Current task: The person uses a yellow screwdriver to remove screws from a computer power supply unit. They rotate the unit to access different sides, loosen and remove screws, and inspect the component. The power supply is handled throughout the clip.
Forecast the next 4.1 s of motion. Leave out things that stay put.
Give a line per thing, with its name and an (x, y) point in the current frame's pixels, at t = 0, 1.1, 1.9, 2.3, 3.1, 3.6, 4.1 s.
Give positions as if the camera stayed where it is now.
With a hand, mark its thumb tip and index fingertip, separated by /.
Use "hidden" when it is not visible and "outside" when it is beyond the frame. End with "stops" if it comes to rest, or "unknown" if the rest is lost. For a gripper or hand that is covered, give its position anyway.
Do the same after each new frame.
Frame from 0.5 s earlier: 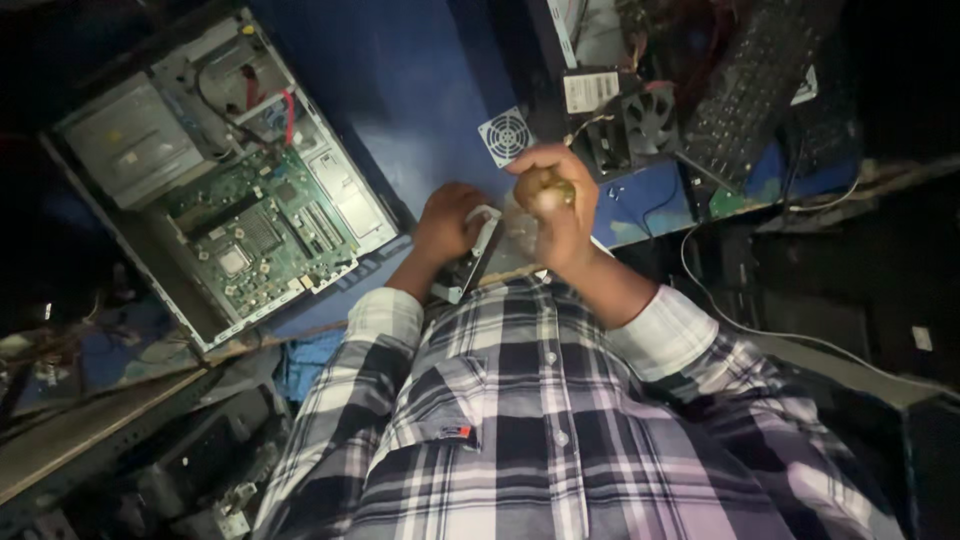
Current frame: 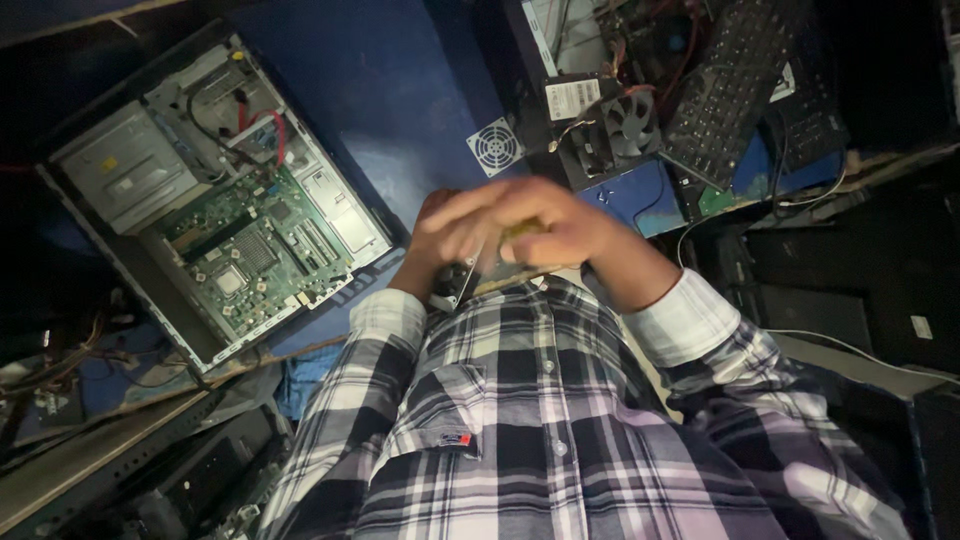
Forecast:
yellow screwdriver: (519, 233) (647, 242) (749, 269) (741, 254) (575, 238) (462, 261) (474, 284)
gray metal power supply unit: (458, 274) (464, 260) (444, 241) stops
left hand: (479, 220)/(482, 205) (476, 204)/(475, 191) (522, 167)/(523, 165) (520, 157)/(523, 148) (398, 237)/(405, 228) (312, 266)/(318, 257) (297, 272)/(313, 264)
right hand: (498, 252)/(487, 269) (799, 262)/(744, 281) (880, 277)/(836, 299) (868, 247)/(835, 273) (805, 229)/(716, 251) (595, 238)/(562, 251) (546, 305)/(546, 294)

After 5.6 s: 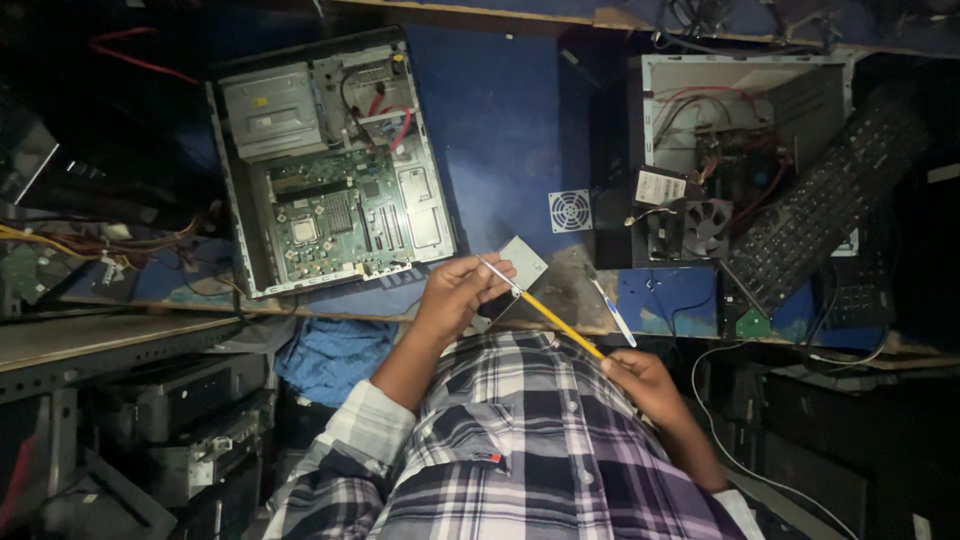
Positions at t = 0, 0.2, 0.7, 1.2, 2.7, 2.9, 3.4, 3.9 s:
yellow screwdriver: (562, 326) (565, 327) (591, 323) (595, 313) (596, 310) (595, 308) (598, 312) (608, 314)
gray metal power supply unit: (509, 274) (509, 274) (503, 275) (499, 277) (488, 293) (484, 294) (484, 288) (497, 283)
left hand: (485, 268)/(497, 259) (489, 269)/(503, 259) (512, 311)/(478, 265) (508, 313)/(478, 265) (486, 304)/(476, 279) (482, 307)/(473, 277) (483, 310)/(475, 274) (514, 318)/(484, 264)
right hand: (606, 364)/(601, 377) (606, 364)/(604, 379) (623, 363)/(618, 373) (631, 361)/(625, 370) (638, 358)/(635, 369) (639, 355)/(638, 368) (640, 355)/(638, 365) (654, 361)/(654, 357)

